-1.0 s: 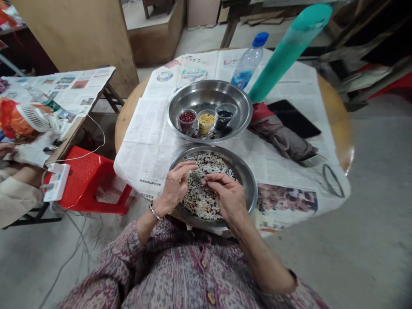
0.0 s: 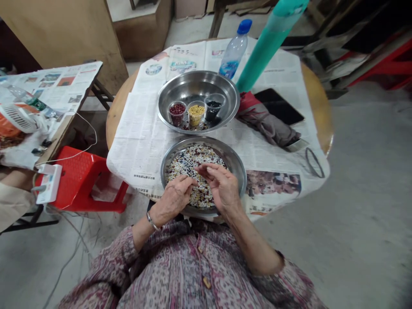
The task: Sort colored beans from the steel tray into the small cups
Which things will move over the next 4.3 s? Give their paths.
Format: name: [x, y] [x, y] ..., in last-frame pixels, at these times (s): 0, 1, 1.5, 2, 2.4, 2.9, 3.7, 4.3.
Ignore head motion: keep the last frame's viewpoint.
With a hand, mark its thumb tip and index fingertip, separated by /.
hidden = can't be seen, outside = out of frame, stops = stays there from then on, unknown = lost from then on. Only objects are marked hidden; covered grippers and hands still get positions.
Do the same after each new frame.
pinch of red beans: hidden hidden hidden [191, 186] [192, 187] [193, 184] [181, 122] hidden
pinch of black beans: [200, 170] hidden hidden hidden hidden [195, 188] [198, 186] [205, 175]
left hand: [192, 185]/[199, 186] [182, 185]/[194, 182] [194, 191]/[195, 192] [186, 189]/[193, 192] [192, 191]/[193, 192] [188, 186]/[196, 188] [179, 126]/[184, 124] [187, 142]/[193, 139]
right hand: [206, 169]/[203, 167] [204, 180]/[194, 177] [199, 189]/[193, 189] [199, 188]/[193, 189] [200, 190]/[191, 188] [196, 190]/[195, 192] [203, 188]/[194, 187] [208, 184]/[202, 174]

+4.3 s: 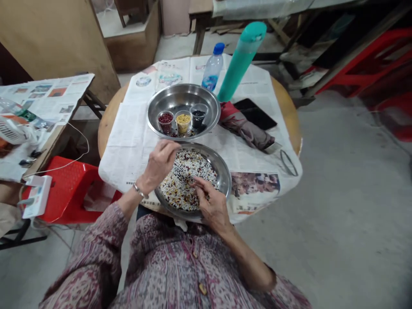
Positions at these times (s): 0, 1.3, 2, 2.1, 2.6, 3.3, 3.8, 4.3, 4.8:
pinch of black beans: [194, 179] [189, 117] hidden hidden hidden hidden hidden hidden hidden
left hand: [176, 149]/[181, 147] [176, 187]/[180, 191] [181, 196]/[184, 194] [179, 193]/[183, 194] [180, 168]/[186, 168] [183, 180]/[184, 182] [180, 178]/[184, 177] [183, 178]/[185, 178] [180, 176]/[185, 176]
right hand: [197, 188]/[191, 179] [188, 121]/[185, 117] [191, 195]/[185, 191] [190, 191]/[185, 190] [194, 169]/[187, 167] [187, 177]/[183, 178] stops

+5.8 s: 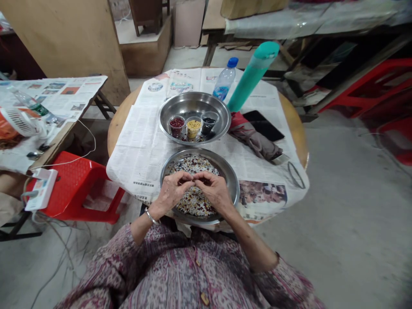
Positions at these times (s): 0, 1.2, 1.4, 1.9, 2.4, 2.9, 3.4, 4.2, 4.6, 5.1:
pinch of red beans: [192, 179] [182, 121] hidden hidden hidden hidden hidden hidden hidden hidden
pinch of yellow beans: [194, 179] [194, 123] [194, 118] hidden hidden hidden hidden hidden hidden hidden
left hand: [193, 182]/[195, 182] [180, 122]/[184, 124] [186, 118]/[190, 119] [183, 153]/[187, 153] [189, 204]/[192, 200] [196, 176]/[199, 177] [187, 191]/[193, 190] [192, 194]/[192, 194] [197, 199]/[200, 199] [186, 188]/[192, 186]
right hand: [194, 180]/[190, 180] [196, 125]/[191, 125] [196, 121]/[189, 120] [205, 152]/[200, 151] [197, 192]/[196, 185] [209, 189]/[202, 187] [210, 194]/[201, 191] [208, 189]/[200, 185] [209, 191]/[201, 187] [209, 190]/[203, 184]

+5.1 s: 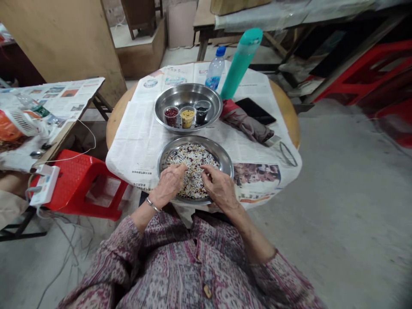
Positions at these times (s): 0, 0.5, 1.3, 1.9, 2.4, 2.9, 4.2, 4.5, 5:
pinch of red beans: hidden hidden [189, 174] [191, 175] [192, 176] [194, 176] [180, 105] hidden hidden
left hand: [182, 173]/[188, 171] [186, 175]/[189, 177] [186, 177]/[192, 176] [191, 177]/[190, 179] [193, 177]/[193, 180] [194, 179]/[196, 179] [179, 108]/[183, 102] [168, 110]/[173, 103] [189, 182]/[190, 168]
right hand: [203, 173]/[198, 168] [202, 173]/[197, 175] [203, 176]/[196, 175] [200, 175]/[196, 177] [202, 175]/[196, 175] [200, 175]/[197, 176] [200, 174]/[196, 177] [200, 175]/[196, 177] [206, 172]/[199, 172]

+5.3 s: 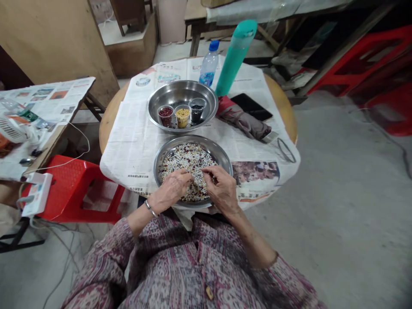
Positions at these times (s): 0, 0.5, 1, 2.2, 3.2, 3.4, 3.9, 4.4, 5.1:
pinch of yellow beans: hidden hidden hidden [192, 179] [194, 176] [190, 158] [181, 106] hidden hidden
left hand: [189, 181]/[192, 183] [178, 174]/[188, 171] [188, 189]/[191, 190] [190, 181]/[194, 174] [193, 178]/[195, 178] [191, 161]/[191, 162] [180, 108]/[182, 105] [187, 199]/[181, 199] [189, 170]/[192, 148]
right hand: [206, 173]/[199, 172] [204, 174]/[197, 173] [196, 169]/[191, 171] [197, 184]/[197, 186] [199, 180]/[193, 181] [198, 180]/[193, 182] [198, 179]/[193, 181] [198, 184]/[193, 186] [203, 167]/[199, 158]

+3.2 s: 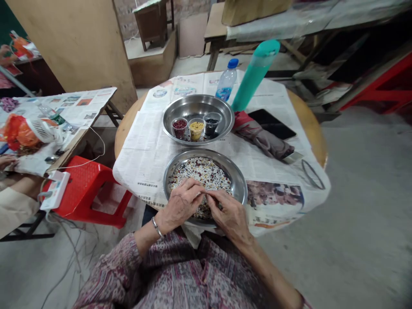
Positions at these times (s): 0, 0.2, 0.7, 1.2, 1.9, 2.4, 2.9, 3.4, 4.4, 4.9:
pinch of yellow beans: [204, 191] [201, 173] [196, 119] hidden hidden hidden hidden hidden hidden hidden
left hand: [203, 193]/[206, 194] [202, 175]/[202, 176] [195, 121]/[197, 119] [196, 215]/[189, 214] [200, 183]/[204, 162] [197, 194]/[201, 194] [189, 198]/[192, 199] stops
right hand: [209, 196]/[203, 196] [208, 196]/[203, 197] [209, 195]/[203, 196] [208, 200]/[202, 201] [214, 182]/[211, 172] [212, 196]/[204, 192] [196, 203]/[190, 196] [212, 192]/[210, 186] [193, 192]/[186, 191] [209, 212]/[203, 217]

